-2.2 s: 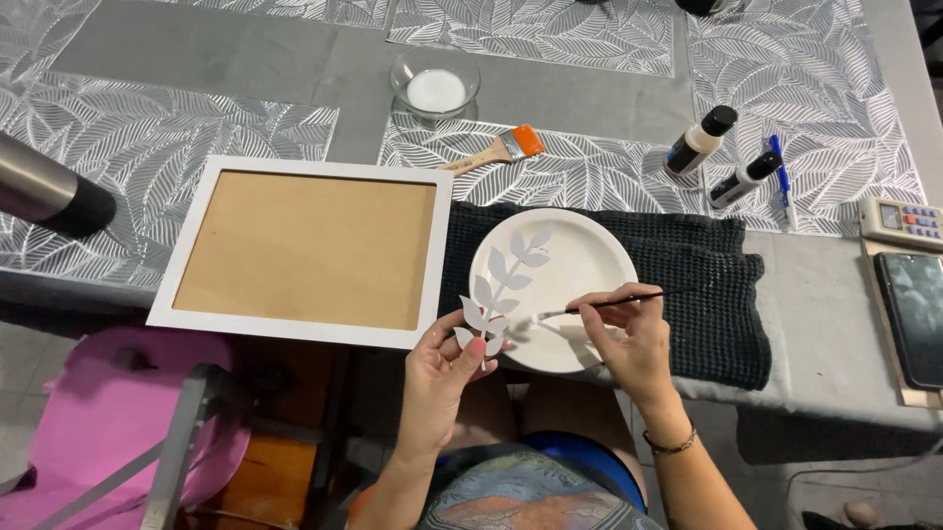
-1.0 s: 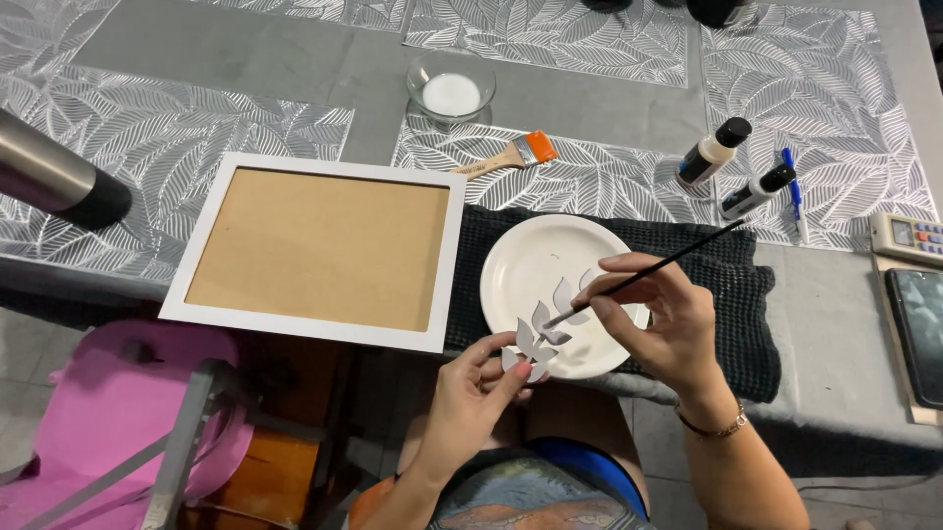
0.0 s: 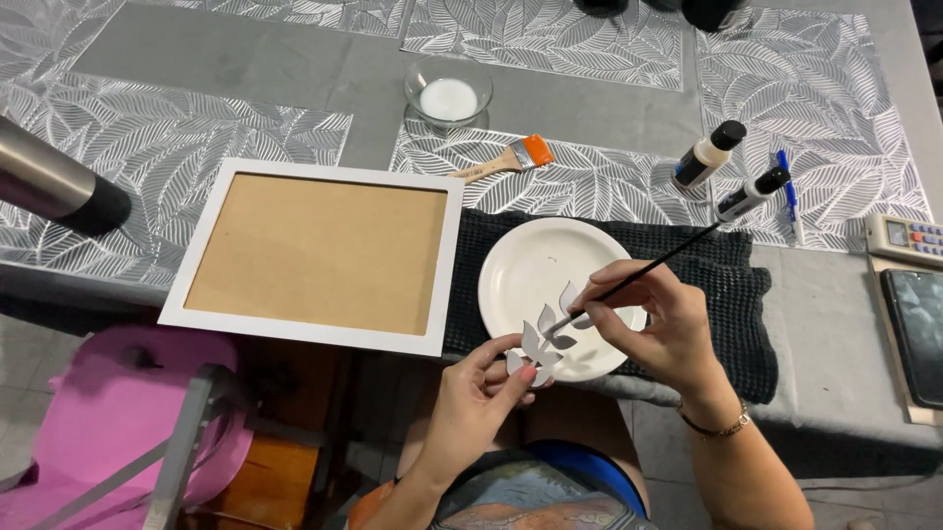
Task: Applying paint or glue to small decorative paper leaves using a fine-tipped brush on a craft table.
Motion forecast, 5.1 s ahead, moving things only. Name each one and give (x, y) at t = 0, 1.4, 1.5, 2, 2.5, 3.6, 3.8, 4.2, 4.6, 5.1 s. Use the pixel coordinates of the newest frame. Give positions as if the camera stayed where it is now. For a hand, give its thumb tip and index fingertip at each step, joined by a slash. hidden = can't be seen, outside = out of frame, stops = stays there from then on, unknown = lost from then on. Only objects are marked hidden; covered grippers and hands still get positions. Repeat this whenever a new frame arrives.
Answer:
thin black paintbrush: (632, 280) (641, 279) (647, 265) (651, 272) (686, 324) (685, 376) (692, 364) (695, 364) (702, 343) (702, 319)
right hand: (589, 305)/(601, 279) (597, 301)/(610, 283) (601, 293)/(614, 276) (603, 297)/(618, 278) (623, 331)/(668, 322) (629, 363)/(675, 362) (637, 353)/(678, 355) (634, 354)/(678, 354) (644, 343)/(674, 327) (638, 324)/(668, 294)

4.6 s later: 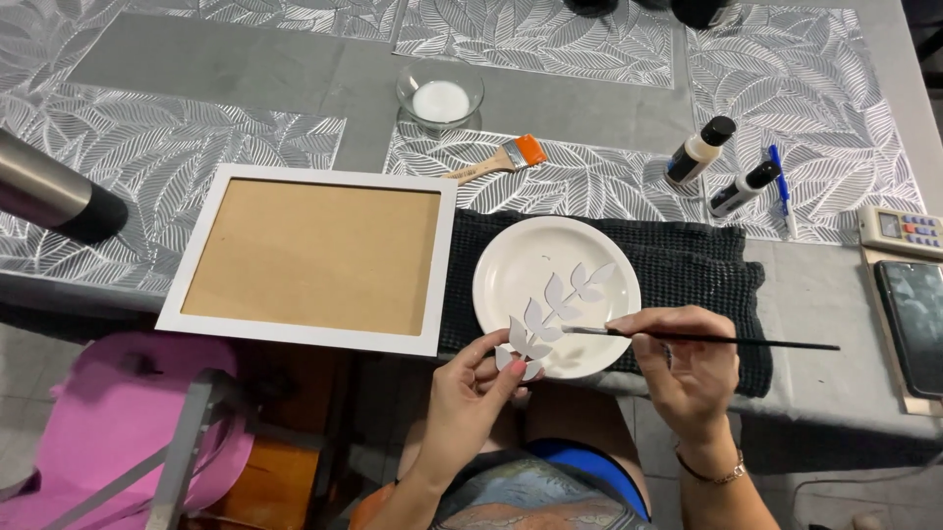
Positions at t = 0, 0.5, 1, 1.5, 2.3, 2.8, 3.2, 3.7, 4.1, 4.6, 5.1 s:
white leaf branch cutout: (550, 314) (554, 316) (552, 325) (551, 325) (553, 313) (555, 314) (550, 314) (512, 282) (513, 285) (524, 287) (543, 285)
thin black paintbrush: (695, 339) (694, 315) (654, 271) (644, 259) (667, 337) (676, 341) (794, 345) (620, 322) (622, 321) (618, 323) (787, 298)
left hand: (522, 367)/(515, 332) (525, 368)/(519, 334) (527, 370)/(522, 334) (526, 372)/(523, 339) (523, 367)/(515, 331) (524, 368)/(515, 331) (517, 367)/(514, 340) (473, 323)/(475, 304) (473, 327)/(475, 306) (477, 322)/(478, 301) (504, 315)/(501, 298)
right hand: (639, 340)/(668, 323) (631, 320)/(660, 290) (602, 290)/(624, 257) (592, 283)/(611, 249) (609, 343)/(645, 337) (628, 341)/(666, 337) (744, 334)/(792, 337) (601, 317)/(616, 320) (586, 318)/(602, 323) (586, 320)/(612, 322) (765, 294)/(815, 280)

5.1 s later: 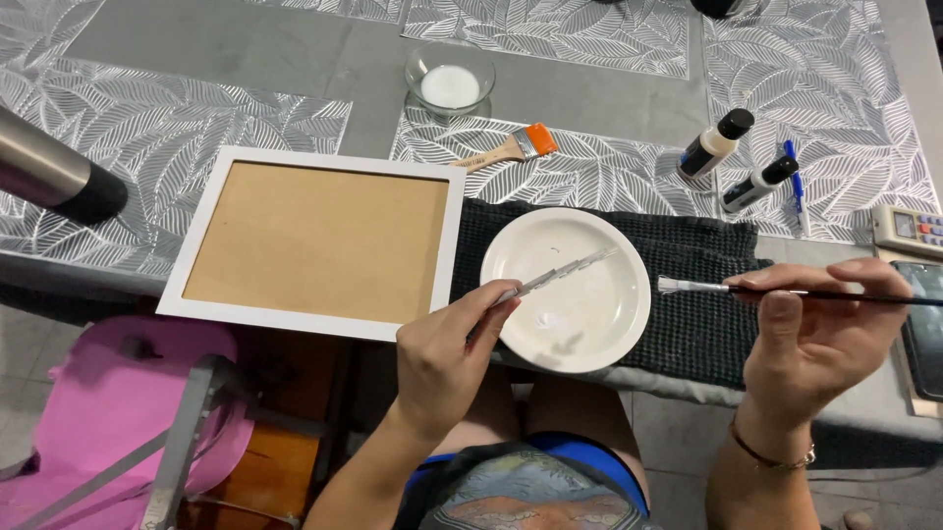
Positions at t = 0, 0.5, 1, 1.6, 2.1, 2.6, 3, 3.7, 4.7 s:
white leaf branch cutout: (553, 275) (562, 279) (566, 283) (574, 282) (578, 282) (584, 281) (586, 280) (582, 270) (582, 269)
thin black paintbrush: (803, 293) (756, 232) (756, 219) (735, 212) (721, 201) (684, 187) (710, 180) (672, 403) (651, 407)
left hand: (512, 304)/(509, 287) (522, 309)/(519, 288) (526, 309)/(525, 290) (531, 309)/(531, 288) (534, 307)/(534, 284) (540, 304)/(539, 284) (539, 303)/(538, 282) (545, 299)/(539, 279) (551, 301)/(545, 279)
right hand: (782, 288)/(833, 275) (685, 248)/(749, 222) (678, 239)/(736, 211) (659, 237)/(710, 203) (638, 236)/(679, 189) (617, 237)/(642, 171) (642, 220)/(679, 164) (628, 366)/(671, 399) (610, 356)/(636, 388)

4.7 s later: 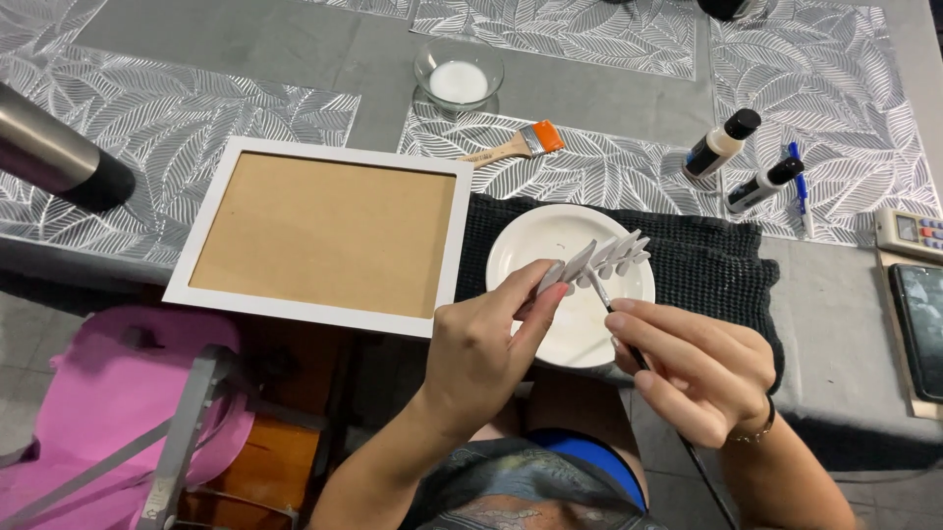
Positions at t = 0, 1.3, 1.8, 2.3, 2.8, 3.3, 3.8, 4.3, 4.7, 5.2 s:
white leaf branch cutout: (592, 262) (598, 270) (599, 272) stops
thin black paintbrush: (660, 397) (798, 267) (801, 255) (785, 235) (767, 297) (786, 236) (784, 288) (796, 261) (794, 259) (769, 299)
right hand: (619, 348)/(646, 378) (744, 261)/(825, 267) (757, 249)/(831, 245) (690, 257)/(742, 220) (649, 290)/(685, 256) (684, 243)/(739, 211) (693, 290)/(755, 265) (734, 261)/(797, 252) (726, 261)/(788, 253) (673, 294)/(726, 280)

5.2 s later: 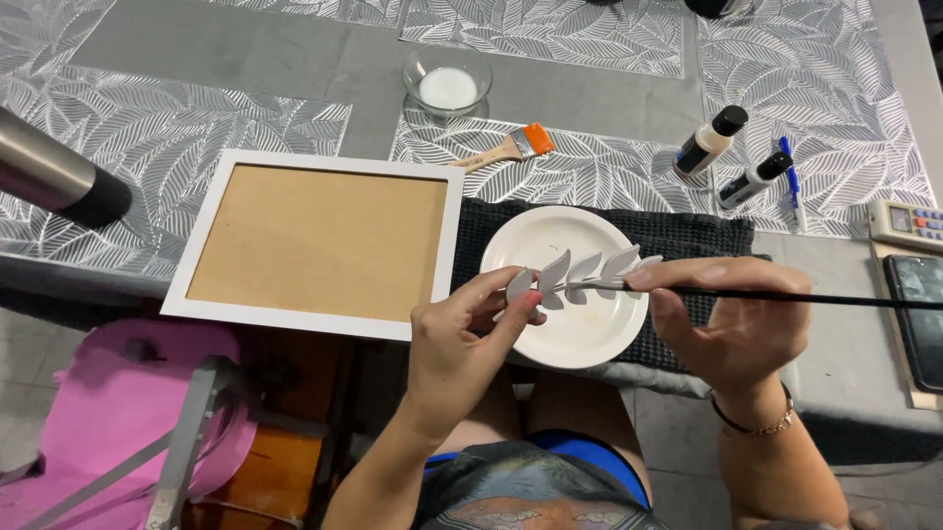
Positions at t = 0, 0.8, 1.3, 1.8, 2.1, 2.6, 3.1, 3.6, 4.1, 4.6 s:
white leaf branch cutout: (585, 278) (591, 278) (592, 276) (591, 279) (592, 277) (599, 272) stops
thin black paintbrush: (754, 294) (749, 401) (708, 410) (706, 418) (699, 413) (745, 359) (751, 366) (786, 332) (785, 279) (788, 345)
left hand: (535, 303)/(530, 273) (545, 307)/(541, 290) (547, 309)/(544, 291) (544, 308)/(542, 292) (544, 306)/(542, 291) (538, 297)/(532, 279) stops
right hand: (661, 292)/(712, 277) (658, 353)/(733, 371) (637, 355)/(699, 388) (651, 374)/(720, 409) (640, 369)/(701, 401) (666, 338)/(738, 341) (660, 336)/(731, 339) (705, 309)/(777, 322) (715, 275)/(794, 269) (725, 317)/(810, 333)

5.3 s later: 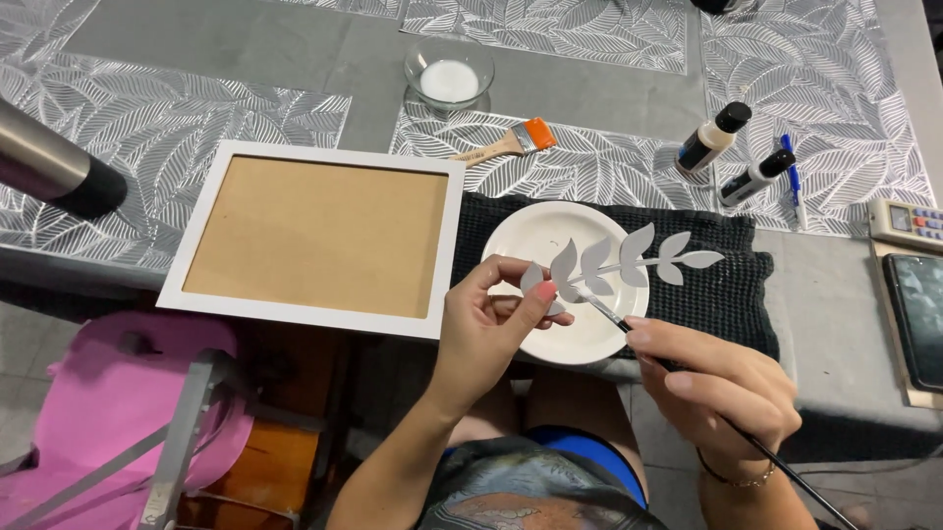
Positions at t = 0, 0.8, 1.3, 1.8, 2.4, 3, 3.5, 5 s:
white leaf branch cutout: (614, 268) (609, 261) (616, 263) (618, 265) (610, 256) (595, 236) (525, 245) (580, 254)
thin black paintbrush: (712, 408) (707, 408) (683, 405) (695, 412) (733, 415) (789, 410) (617, 332) (717, 367)
left hand: (550, 287)/(541, 286) (553, 292)/(544, 285) (552, 289)/(539, 286) (550, 287)/(536, 285) (542, 281)/(533, 281) (521, 268)/(519, 266) (474, 281)/(484, 275) (547, 300)/(532, 283)
right hand: (642, 362)/(685, 384) (631, 355)/(667, 372) (628, 363)/(657, 383) (631, 367)/(657, 381) (664, 377)/(726, 403) (718, 356)/(761, 390) (593, 328)/(616, 334) (652, 326)/(701, 350)

